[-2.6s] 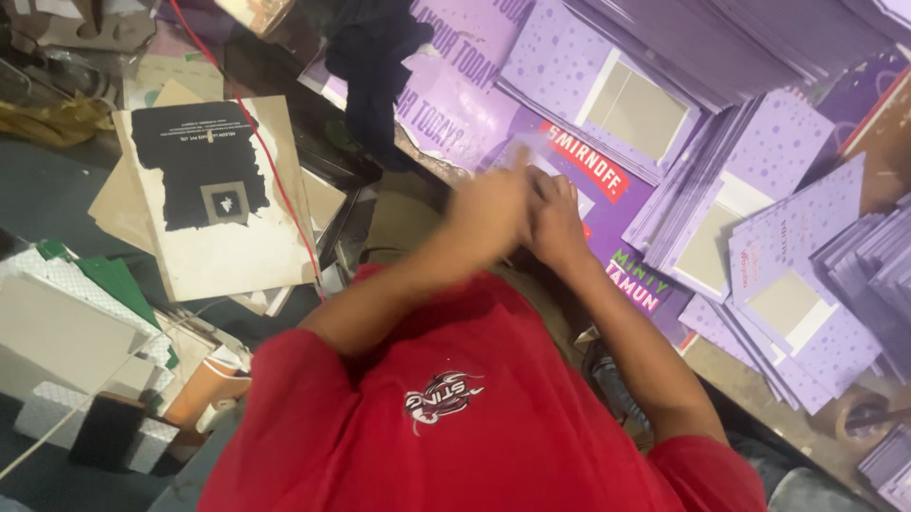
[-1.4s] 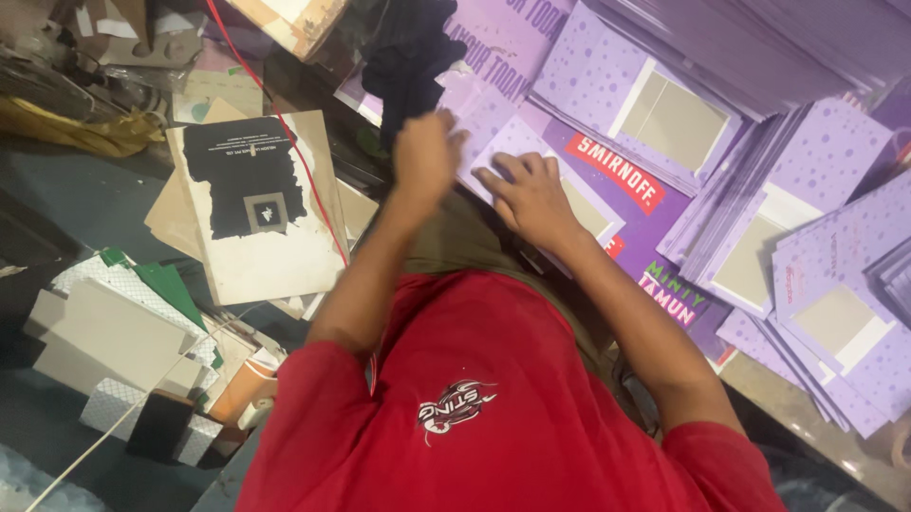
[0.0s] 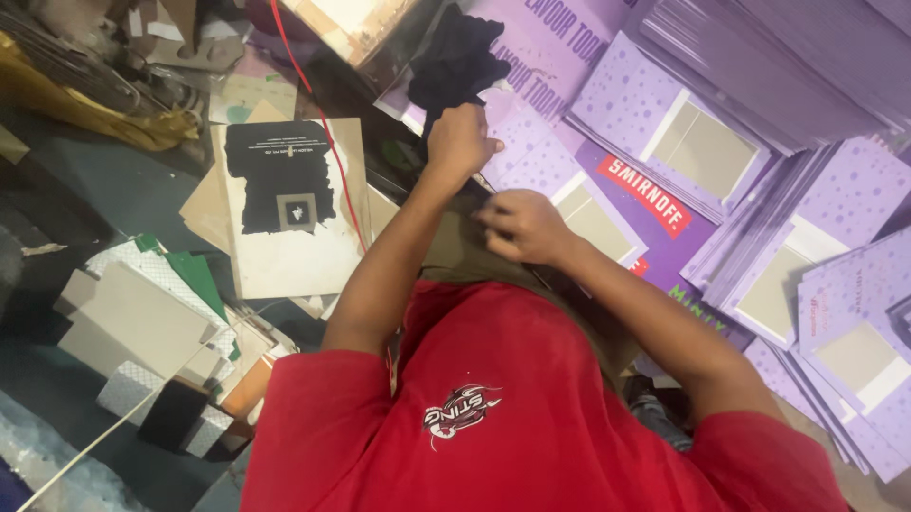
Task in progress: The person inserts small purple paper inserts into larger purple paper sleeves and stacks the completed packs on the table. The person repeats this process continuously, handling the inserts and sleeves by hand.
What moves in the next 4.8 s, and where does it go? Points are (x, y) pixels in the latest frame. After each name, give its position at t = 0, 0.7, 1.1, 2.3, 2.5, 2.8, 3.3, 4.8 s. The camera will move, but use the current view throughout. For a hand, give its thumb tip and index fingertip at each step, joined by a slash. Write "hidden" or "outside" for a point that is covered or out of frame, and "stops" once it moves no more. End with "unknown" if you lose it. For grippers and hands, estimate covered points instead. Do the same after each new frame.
black cloth: (455, 64) (455, 64) (455, 64) (455, 64) (455, 64) (455, 64) (455, 64) (452, 31)
purple dotted sleeve with grey panel: (558, 188) (554, 182) (544, 187) (643, 131) stops
purple dotted sleeve with grey panel: hidden hidden hidden (863, 321) (859, 333) (842, 301) (904, 338) (554, 197)
purple dotted sleeve with grey panel: hidden hidden hidden (841, 310) (838, 321) (822, 289) (810, 298) (819, 275)
left hand: (502, 142)/(479, 132) (499, 140)/(479, 127) (492, 157)/(488, 143) (621, 161)/(633, 120) (668, 246)/(680, 217) (790, 331)/(780, 296) (773, 313)/(790, 259) (462, 68)/(456, 19)
right hand: (492, 228)/(480, 212) (540, 141)/(550, 117) (521, 238)/(575, 162) (795, 348)/(855, 333) (778, 360)/(839, 349) (757, 363)/(804, 344) (815, 408)/(852, 375) (579, 237)/(632, 202)

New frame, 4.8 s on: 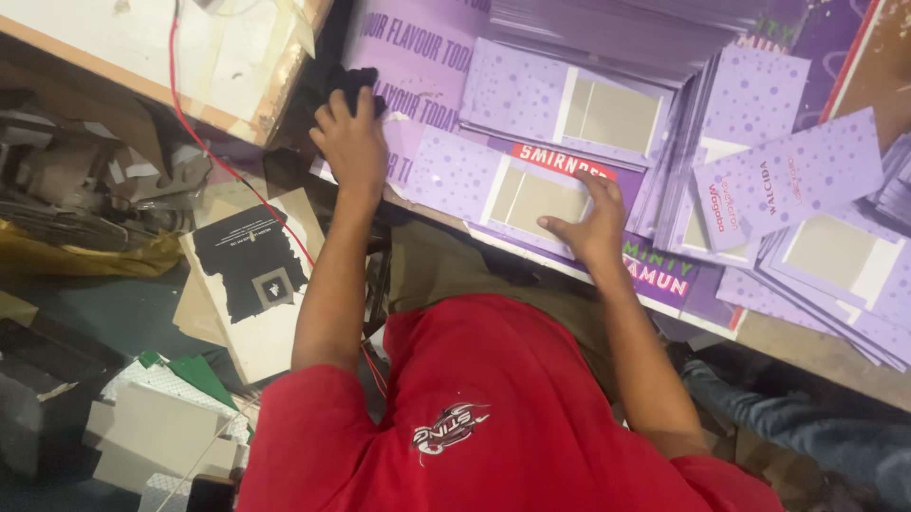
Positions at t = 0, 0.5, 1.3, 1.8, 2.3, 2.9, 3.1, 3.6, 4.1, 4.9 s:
black cloth: (353, 94) (399, 144) (351, 138) (351, 138) (351, 138) (351, 138) (351, 138) (351, 138) (393, 115) (371, 128)
purple dotted sleeve with grey panel: (505, 195) (512, 200) (532, 188) (541, 192) (525, 195) (506, 178) (517, 181) (530, 199) (513, 201) (493, 198)
left hand: (381, 117)/(358, 81) (425, 169)/(421, 140) (474, 171)/(471, 149) (562, 215)/(565, 188) (456, 175)/(452, 163) (442, 166)/(448, 152) (460, 174)/(459, 154) (423, 190)/(434, 185) (433, 158)/(409, 122) (395, 165)/(392, 132)
right hand: (541, 223)/(579, 174) (550, 223)/(587, 184) (502, 229)/(495, 196) (539, 234)/(532, 219) (506, 227)/(498, 191) (497, 223)/(492, 192) (499, 218)/(494, 190) (566, 233)/(555, 216) (547, 257)/(563, 210) (547, 255)/(555, 154)

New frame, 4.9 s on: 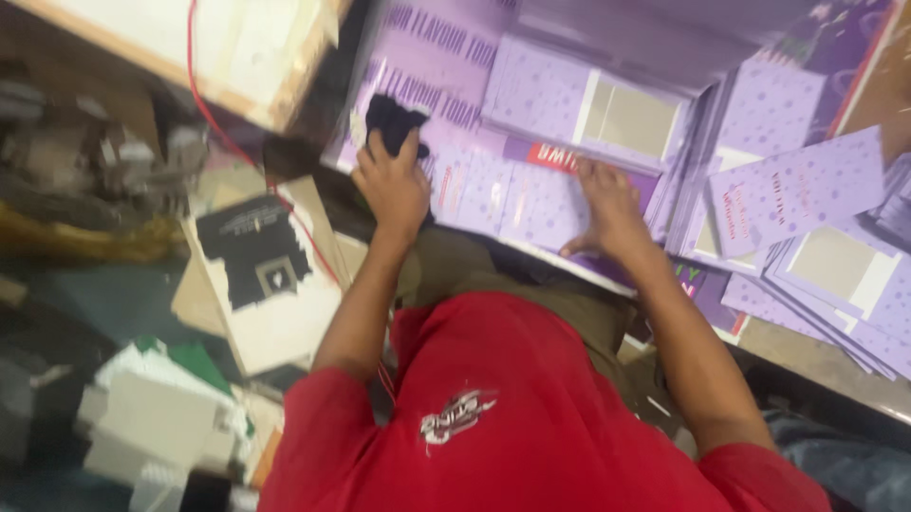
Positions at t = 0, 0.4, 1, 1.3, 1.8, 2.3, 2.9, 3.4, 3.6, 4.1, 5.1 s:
purple dotted sleeve with grey panel: (512, 202) (521, 203) (580, 101) (588, 99) (584, 97) (595, 88) (591, 85) (595, 80) (591, 88) (576, 90) (576, 90)
purple dotted sleeve with grey panel: (796, 191) (796, 191) (796, 191) (796, 191) (796, 191) (796, 191) (796, 191) (796, 191) (796, 191) (820, 179) (519, 186)
left hand: (416, 164)/(415, 130) (411, 156)/(410, 124) (412, 154)/(409, 124) (413, 150)/(410, 120) (415, 150)/(408, 119) (540, 56)/(502, 9) (529, 49)/(505, 35) (534, 42)/(516, 33) (530, 53)/(510, 41) (535, 61)/(514, 37) (477, 158)/(449, 126)
right hand: (564, 261)/(577, 160) (605, 220)/(603, 204) (636, 157)/(605, 130) (626, 155)/(613, 134) (644, 156)/(620, 129) (617, 161)/(620, 127) (608, 150)/(621, 122) (615, 138)/(631, 121) (617, 142)/(629, 126) (737, 180)/(751, 172) (573, 217)/(570, 199)

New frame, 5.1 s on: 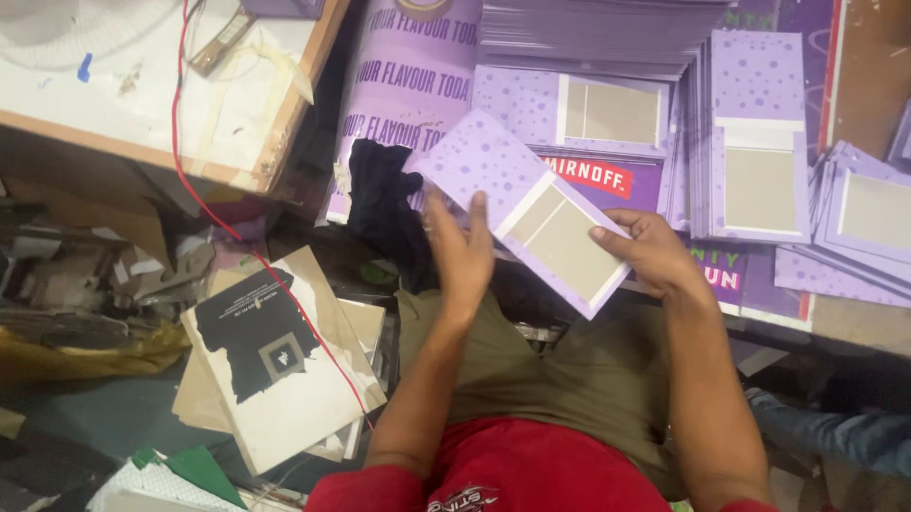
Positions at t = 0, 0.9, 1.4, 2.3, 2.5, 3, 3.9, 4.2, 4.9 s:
black cloth: (387, 202) (426, 170) (506, 181) (582, 195) (518, 185) (358, 172) stops
purple dotted sleeve with grey panel: (524, 210) (541, 224) (513, 207) (518, 208) (511, 213) (519, 215) (519, 217) (535, 216) (534, 215)
left hand: (476, 196)/(442, 173) (444, 189)/(433, 176) (525, 215)/(514, 192) (614, 221)/(605, 197) (525, 219)/(525, 203) (477, 210)/(430, 164) (460, 210)/(450, 179) (490, 213)/(478, 178) (491, 206)/(481, 178)
right hand: (592, 235)/(586, 219) (597, 227)/(598, 212) (572, 254)/(560, 249) (587, 252)/(642, 184) (573, 265)/(614, 192) (575, 268)/(580, 172) (517, 278)/(505, 224) (519, 271)/(507, 229) (520, 263)/(510, 227)

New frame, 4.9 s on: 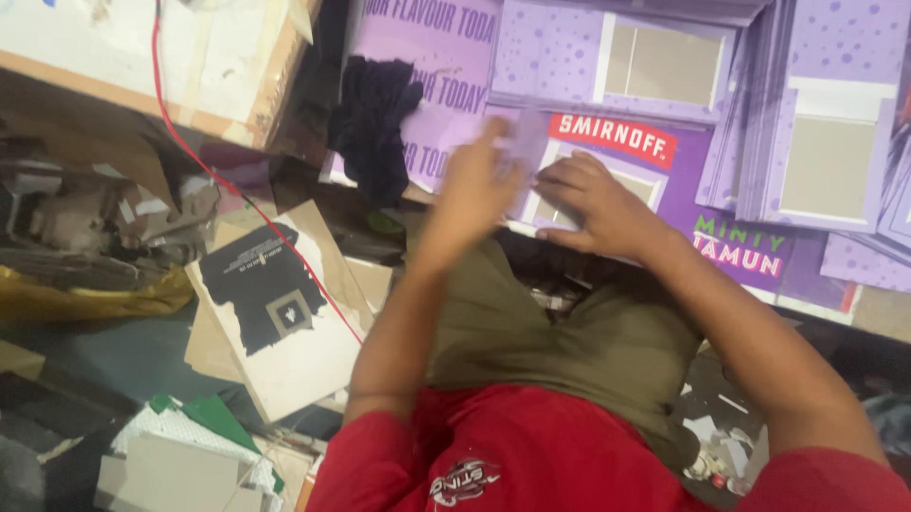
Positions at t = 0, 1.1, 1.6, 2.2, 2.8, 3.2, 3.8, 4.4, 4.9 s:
purple dotted sleeve with grey panel: (569, 182) (537, 182) (540, 180) (546, 180) (547, 181) (549, 181) (544, 175) stops
left hand: (520, 168)/(511, 134) (443, 166)/(436, 157) (467, 175)/(428, 156) (463, 177)/(432, 156) (452, 173)/(435, 152) (460, 174)/(436, 151) (454, 175)/(435, 150) (459, 171)/(432, 150) (458, 168)/(430, 150)
right hand: (546, 235)/(538, 193) (498, 233)/(484, 178) (487, 173)/(485, 143) (494, 165)/(487, 140) (477, 224)/(458, 207) (483, 212)/(472, 196) (488, 217)/(473, 201) (492, 153)/(489, 133) (489, 148)/(488, 130)

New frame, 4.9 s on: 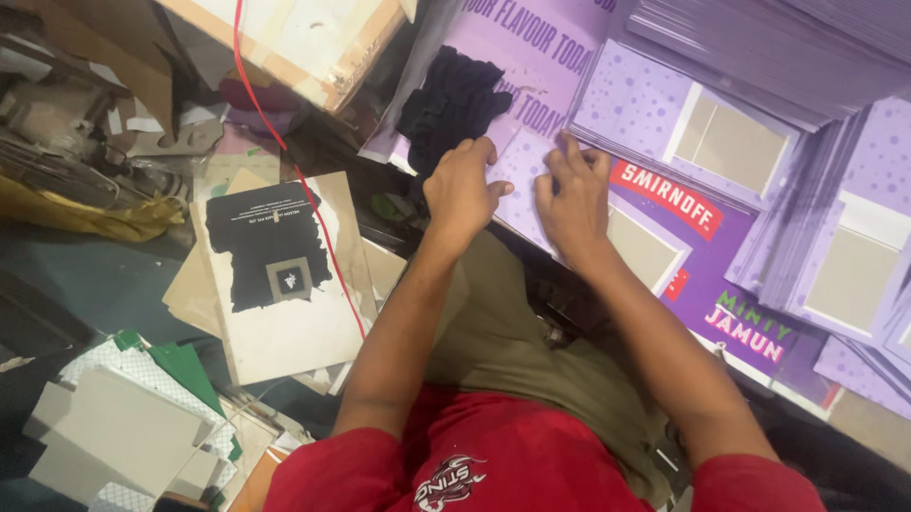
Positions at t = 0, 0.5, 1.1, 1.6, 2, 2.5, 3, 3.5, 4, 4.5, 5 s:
purple dotted sleeve with grey panel: (587, 213) (578, 240) (595, 251) (668, 232) (738, 153) (750, 161) (755, 153) stops
bundle of purple dotted sleeves: (847, 228) (847, 228) (847, 228) (847, 228) (847, 228) (847, 228) (845, 221) (848, 233) (822, 232) (837, 244) (820, 226)
left hand: (510, 188)/(491, 162) (492, 184)/(481, 163) (513, 207)/(508, 185) (557, 184)/(551, 158) (626, 119)/(600, 80) (621, 110)/(590, 73) (596, 109)/(576, 86) (594, 116)/(579, 93) (610, 123)/(591, 95) (807, 288)/(798, 252) (846, 286)/(808, 252)
right hand: (545, 178)/(549, 161) (532, 230)/(531, 198) (523, 232)/(524, 195) (623, 262)/(621, 218) (691, 208)/(722, 151) (753, 208)/(800, 185) (788, 299)/(879, 290) (789, 303)/outside (779, 301)/(892, 315) (826, 319)/(895, 308) (814, 313)/(837, 301)

